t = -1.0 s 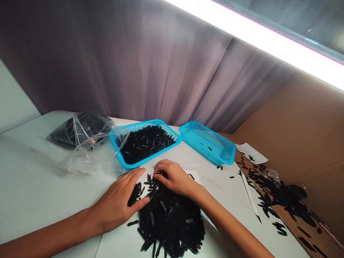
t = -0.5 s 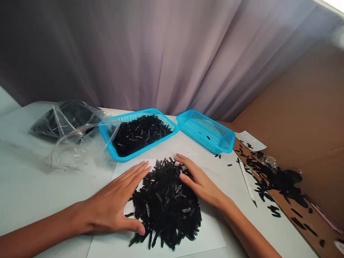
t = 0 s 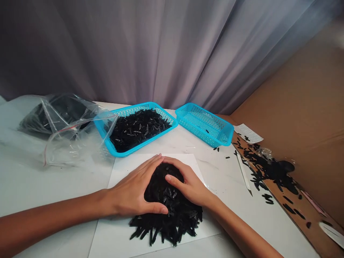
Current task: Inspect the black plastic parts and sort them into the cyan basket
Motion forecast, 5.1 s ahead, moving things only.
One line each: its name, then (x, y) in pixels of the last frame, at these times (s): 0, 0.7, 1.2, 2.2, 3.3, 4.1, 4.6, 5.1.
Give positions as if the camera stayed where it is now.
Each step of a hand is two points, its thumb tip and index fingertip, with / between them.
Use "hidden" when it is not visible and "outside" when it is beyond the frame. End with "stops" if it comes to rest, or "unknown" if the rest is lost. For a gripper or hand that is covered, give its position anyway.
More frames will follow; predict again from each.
pile of black plastic parts: (167, 204) (171, 205) (167, 203) (173, 197) (168, 201) (172, 194) stops
left hand: (165, 213)/(163, 157) (153, 230)/(172, 164) (135, 246)/(169, 171) (152, 231)/(169, 164) (164, 184)/(167, 182) (188, 162)/(189, 159) (188, 159)/(190, 155) (190, 158)/(189, 155)
right hand: (166, 177)/(161, 159) (183, 166)/(174, 159) outside/(180, 185) (179, 159)/(171, 151) (169, 190)/(165, 175) (196, 158)/(197, 160) (195, 158)/(196, 161) (192, 158)/(193, 162)

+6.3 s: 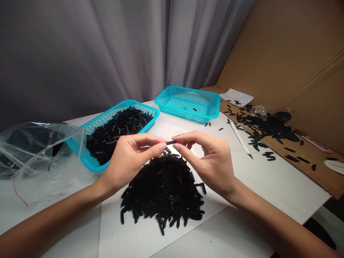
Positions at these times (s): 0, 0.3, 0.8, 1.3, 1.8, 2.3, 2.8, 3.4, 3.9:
slim black plastic clip: (171, 143) (177, 137) (176, 139) (176, 137) (173, 140) (172, 143) (172, 146) hidden hidden
left hand: (167, 145)/(168, 145) (168, 144)/(169, 145) (168, 146)/(168, 144) (164, 143)/(165, 141) (166, 146)/(164, 144) (166, 146)/(164, 139) (166, 146)/(165, 140) (118, 111)/(113, 100) (161, 164)/(167, 165)
right hand: (176, 144)/(173, 144) (182, 138)/(179, 139) (182, 141)/(181, 140) (181, 139)/(180, 137) (176, 143)/(176, 139) (174, 143)/(174, 146) (172, 146)/(175, 153) (165, 171)/(160, 159) (170, 161)/(164, 163)

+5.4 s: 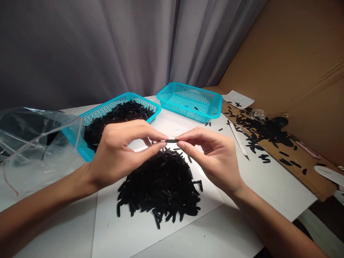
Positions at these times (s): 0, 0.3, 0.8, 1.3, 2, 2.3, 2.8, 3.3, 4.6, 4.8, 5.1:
slim black plastic clip: (171, 141) (172, 141) (172, 140) (172, 144) (161, 147) (162, 147) (172, 139) (172, 141) (115, 111) hidden hidden
left hand: (165, 144)/(167, 142) (166, 144)/(168, 143) (166, 144)/(169, 142) (169, 147)/(171, 148) (164, 137)/(163, 138) (168, 140)/(167, 142) (169, 142)/(168, 139) (168, 144)/(170, 142) (131, 112)/(128, 108) (130, 113)/(131, 105) (158, 161)/(162, 152)
right hand: (177, 143)/(176, 142) (178, 143)/(177, 144) (178, 143)/(177, 145) (177, 143)/(178, 151) (164, 153)/(162, 152) (165, 151)/(166, 152) (176, 143)/(176, 146) (175, 143)/(173, 146) (166, 159)/(162, 148) (167, 164)/(162, 160) (167, 157)/(164, 158)

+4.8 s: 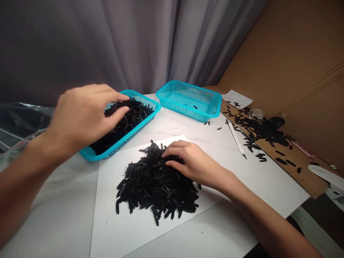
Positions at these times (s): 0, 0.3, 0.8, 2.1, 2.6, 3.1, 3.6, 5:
small bunch of black plastic clips: hidden (166, 155) (173, 150) (175, 151) (177, 152) (177, 146) stops
left hand: (129, 110)/(130, 102) (158, 158)/(162, 150) (167, 147)/(168, 146) (167, 144)/(166, 141) (168, 145)/(165, 140) (140, 115)/(138, 103) (164, 140)/(167, 141) (169, 141)/(169, 146)
right hand: (167, 162)/(162, 158) (167, 155)/(163, 156) (170, 145)/(172, 145) (173, 145)/(174, 145) (173, 144)/(174, 147) (174, 140)/(175, 140) (174, 141)/(173, 139) (174, 142)/(172, 142)

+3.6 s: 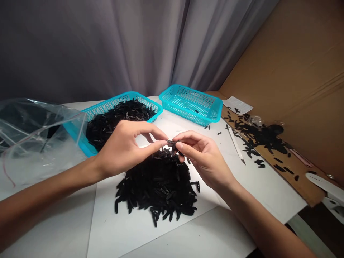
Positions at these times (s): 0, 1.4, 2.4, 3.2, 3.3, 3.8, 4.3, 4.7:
left hand: (167, 142)/(169, 143) (172, 144)/(171, 148) (136, 100)/(134, 98) (171, 141)/(170, 141) (171, 141)/(169, 141) (172, 143)/(171, 143) (171, 143)/(169, 143) (173, 144)/(171, 147)

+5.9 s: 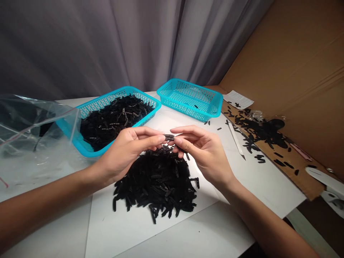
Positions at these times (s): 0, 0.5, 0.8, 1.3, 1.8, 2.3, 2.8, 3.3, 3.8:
small bunch of black plastic clips: (170, 138) (170, 138) (170, 140) (172, 142) (170, 142) (171, 143) (168, 147) stops
left hand: (168, 137)/(167, 140) (167, 137)/(167, 140) (167, 139)/(168, 142) (171, 140)/(171, 139) (168, 140)/(169, 144) (164, 135)/(165, 136) (160, 146)/(165, 143) (160, 146)/(163, 148) (162, 144)/(164, 143)
right hand: (174, 138)/(172, 133) (173, 144)/(169, 136) (177, 143)/(167, 142) (171, 141)/(172, 143) (169, 143)/(169, 146) (169, 143)/(168, 144) (170, 147)/(164, 136) (168, 149)/(162, 135) (168, 151)/(163, 132)

